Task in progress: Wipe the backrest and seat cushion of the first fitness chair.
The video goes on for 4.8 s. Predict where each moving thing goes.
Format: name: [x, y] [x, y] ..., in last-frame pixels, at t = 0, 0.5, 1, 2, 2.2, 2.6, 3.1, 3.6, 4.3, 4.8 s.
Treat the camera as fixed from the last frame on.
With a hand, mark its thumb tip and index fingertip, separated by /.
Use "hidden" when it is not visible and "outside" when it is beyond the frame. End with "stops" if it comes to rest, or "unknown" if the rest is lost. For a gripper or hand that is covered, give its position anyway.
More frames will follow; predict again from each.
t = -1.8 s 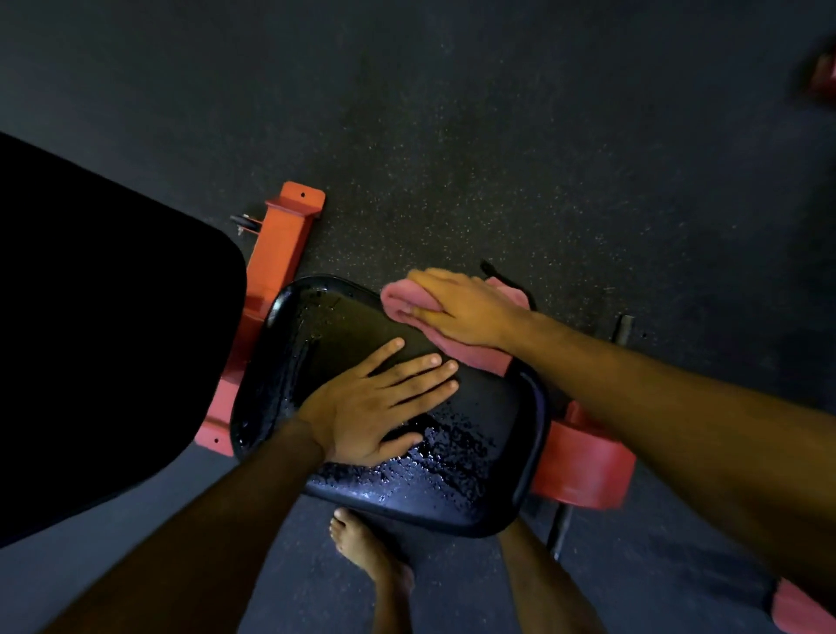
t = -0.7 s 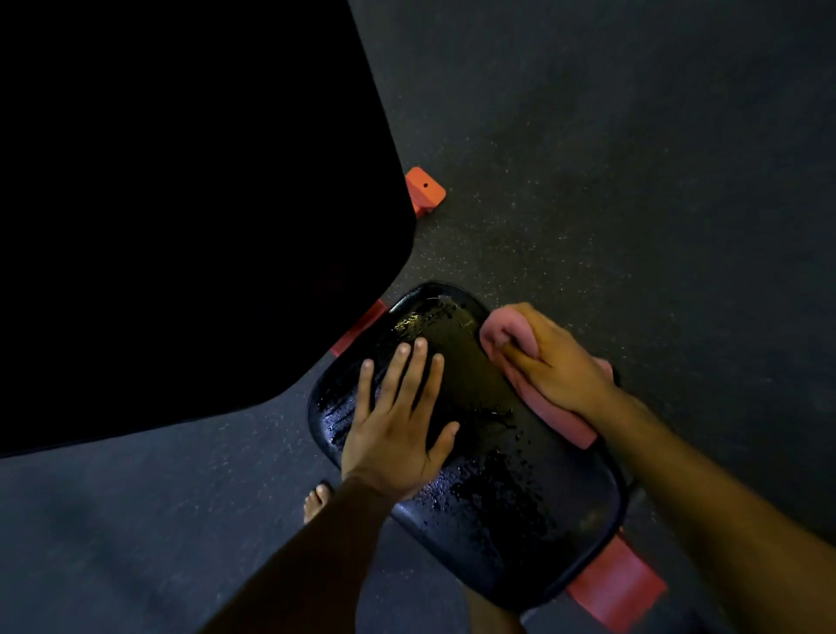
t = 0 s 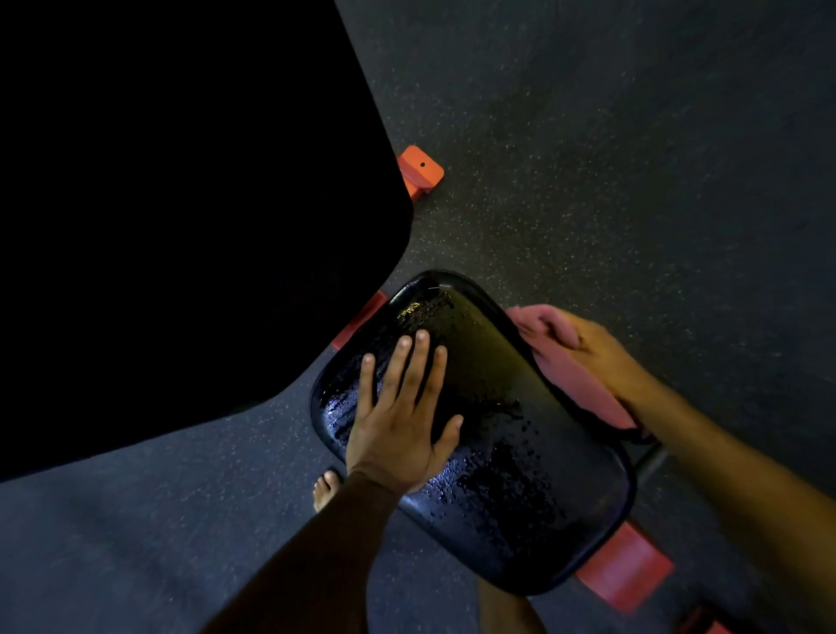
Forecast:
pink cleaning cloth: [570, 366] [501, 308] [479, 287] [497, 582] [485, 571] [384, 520] [374, 503] [421, 540] [295, 440] [416, 482]
left hand: [452, 408]/[431, 343] [449, 411]/[431, 347] [447, 408]/[428, 346] [461, 497]/[523, 507] [463, 491]/[522, 505] [464, 486]/[522, 508] [466, 486]/[522, 504] [468, 493]/[524, 513] [428, 444]/[479, 470] [428, 446]/[480, 473]
right hand: [517, 317]/[498, 313] [463, 284]/[452, 262] [432, 270]/[439, 245] [546, 603]/[554, 609] [535, 586]/[540, 598] [445, 543]/[447, 552] [414, 515]/[423, 531] [461, 564]/[456, 571] [319, 450]/[316, 426] [395, 501]/[391, 510]

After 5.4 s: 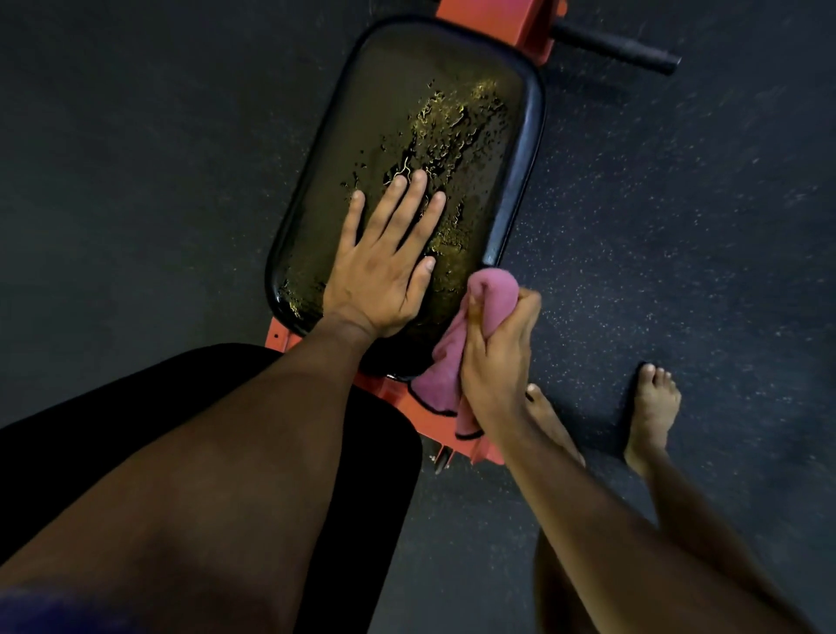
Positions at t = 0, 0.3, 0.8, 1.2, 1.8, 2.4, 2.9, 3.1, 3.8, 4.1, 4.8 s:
pink cleaning cloth: [465, 350] [539, 425] [504, 367] [338, 258] [399, 315] [351, 280] [306, 257] [357, 285] [529, 124] [455, 104] [505, 132]
left hand: [424, 257]/[429, 194] [427, 257]/[430, 195] [252, 396]/[268, 317] [255, 464]/[261, 379] [252, 467]/[238, 399] [255, 470]/[243, 389] [266, 473]/[256, 394] [260, 476]/[253, 392] [380, 209]/[321, 180] [396, 226]/[333, 198] [393, 223]/[333, 201]
right hand: [468, 305]/[493, 307] [502, 370]/[523, 347] [445, 386]/[390, 325] [292, 326]/[253, 323] [465, 350]/[426, 371] [392, 348]/[360, 357] [288, 328]/[258, 329] [406, 380]/[363, 374] [554, 211]/[464, 160] [417, 158]/[378, 138] [483, 171]/[424, 146]

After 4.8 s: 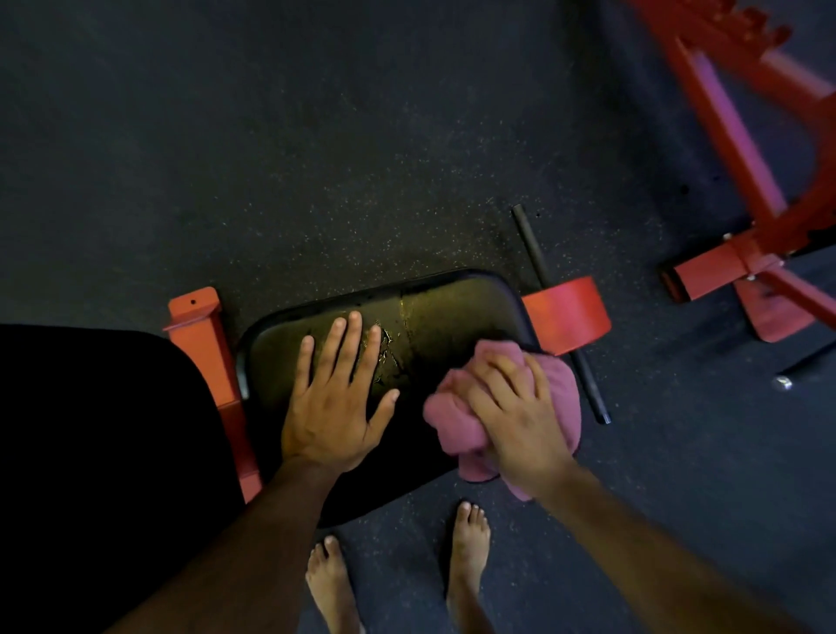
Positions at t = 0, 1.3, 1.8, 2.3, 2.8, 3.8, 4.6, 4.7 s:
pink cleaning cloth: [503, 416] [456, 404] [306, 332] [378, 326] [422, 337] outside [583, 416] [556, 363]
left hand: [388, 386]/[365, 328] [355, 379]/[322, 333] [331, 443]/[286, 413] [332, 444]/[283, 414] [330, 445]/[283, 414] outside/[377, 622] [295, 397]/[328, 331] [314, 370]/[358, 318]
right hand: [471, 418]/[453, 367] [446, 411]/[431, 349] [280, 368]/[250, 347] [365, 359]/[324, 355] [404, 373]/[351, 364] outside [589, 369]/[632, 356] [523, 393]/[551, 370]

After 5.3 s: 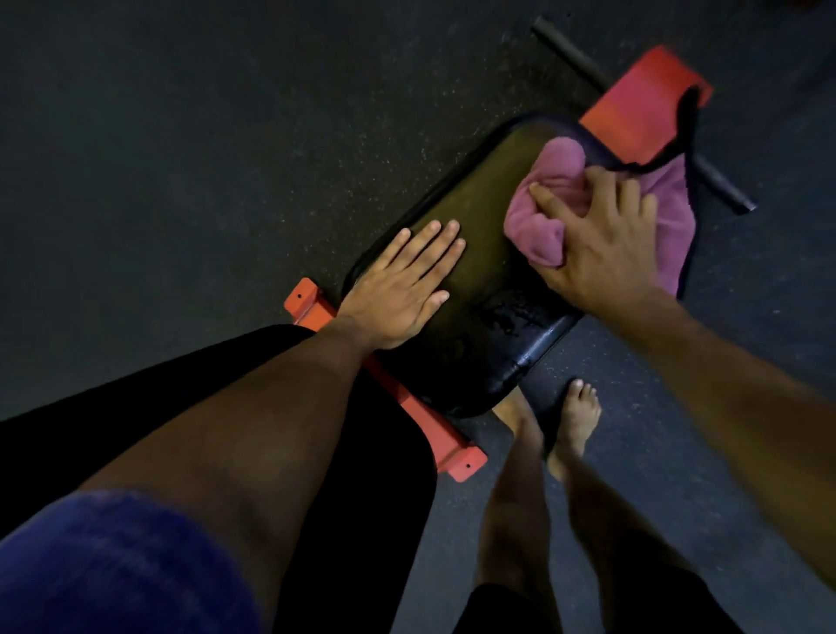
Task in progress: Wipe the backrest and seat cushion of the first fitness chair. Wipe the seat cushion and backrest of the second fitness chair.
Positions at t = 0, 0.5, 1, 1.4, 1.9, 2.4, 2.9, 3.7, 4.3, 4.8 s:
pink cleaning cloth: [598, 216] [465, 392] [511, 345] [575, 276] [478, 409] outside hidden hidden hidden hidden
left hand: [443, 289]/[452, 238] [440, 287]/[451, 239] [439, 286]/[452, 236] [439, 285]/[451, 235] [442, 290]/[454, 239] [534, 408]/[549, 362] outside unknown
right hand: [541, 241]/[550, 186] [425, 406]/[413, 381] [463, 367]/[463, 330] [520, 278]/[525, 229] [450, 436]/[422, 386] outside unknown

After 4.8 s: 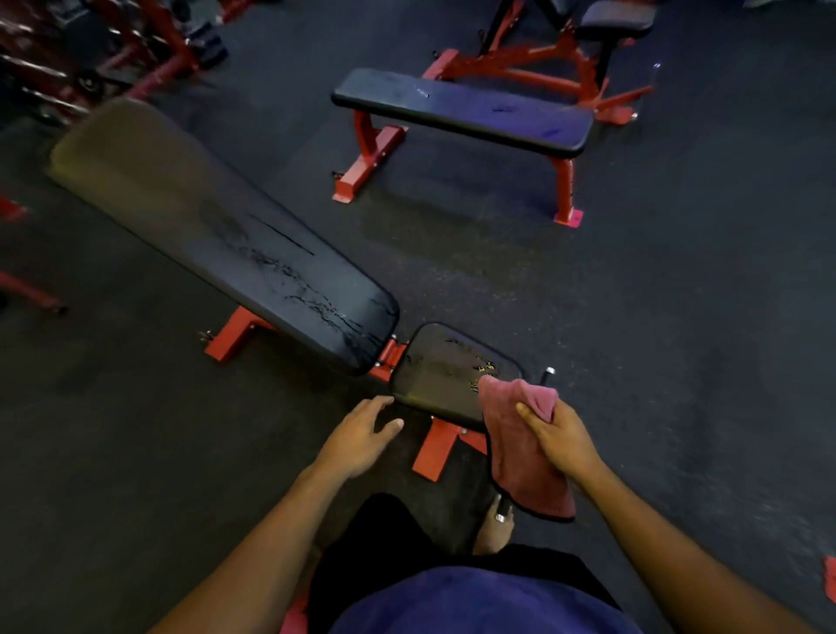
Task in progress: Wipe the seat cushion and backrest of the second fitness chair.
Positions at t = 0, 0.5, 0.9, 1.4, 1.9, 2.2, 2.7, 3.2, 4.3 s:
pink cleaning cloth: [525, 444] [489, 356] [468, 360] [465, 350] [429, 358] [447, 340] [419, 379] [458, 391] [491, 388]
left hand: [400, 418]/[394, 396] [378, 356]/[379, 329] [365, 326]/[372, 302] [366, 325]/[372, 299] [366, 325]/[374, 299] [366, 324]/[373, 299] [366, 325]/[374, 299] [365, 334]/[382, 316] [364, 343]/[381, 328]
right hand: [518, 403]/[519, 392] [490, 348]/[489, 335] [442, 384]/[445, 364] [444, 343]/[443, 326] [401, 383]/[395, 361] [430, 349]/[422, 334] [409, 390]/[393, 375] [444, 395]/[447, 364] [488, 384]/[502, 366]

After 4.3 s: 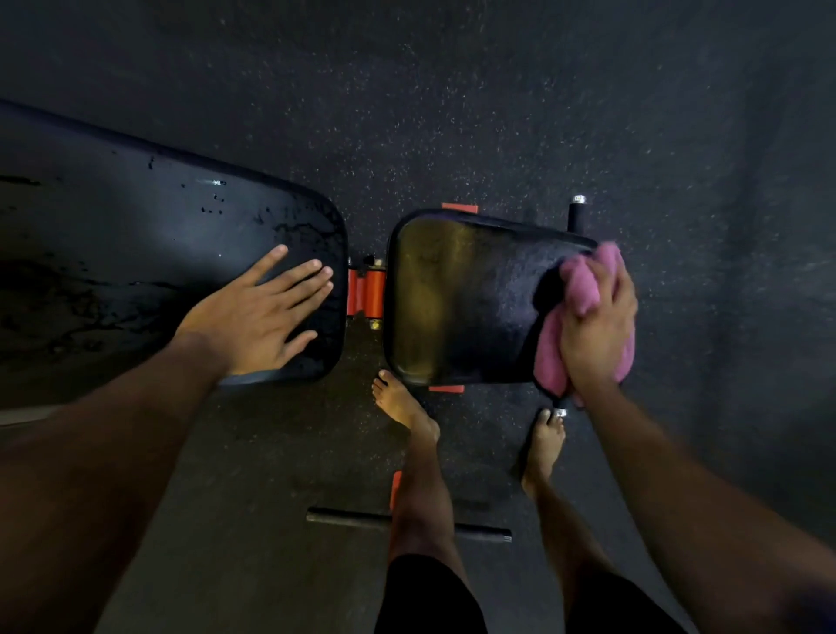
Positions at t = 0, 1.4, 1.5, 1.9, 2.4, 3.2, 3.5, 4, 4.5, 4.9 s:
pink cleaning cloth: [583, 316] [603, 366] [605, 352] [630, 322] [513, 218] [542, 199] [439, 215] [497, 217] [491, 195] [442, 220]
left hand: [317, 332]/[329, 276] [503, 328]/[500, 271] [504, 328]/[501, 271] [504, 328]/[500, 271] [506, 326]/[502, 271] [505, 327]/[502, 271] [504, 326]/[503, 272] [506, 327]/[502, 273] [458, 328]/[457, 286] [230, 333]/[226, 259]
right hand: [573, 308]/[592, 268] [605, 336]/[600, 317] [611, 312]/[604, 297] [620, 287]/[617, 276] [470, 208]/[470, 210] [487, 196]/[487, 197] [389, 226]/[386, 216] [447, 219]/[440, 211] [452, 214]/[401, 185] [389, 262]/[379, 249]

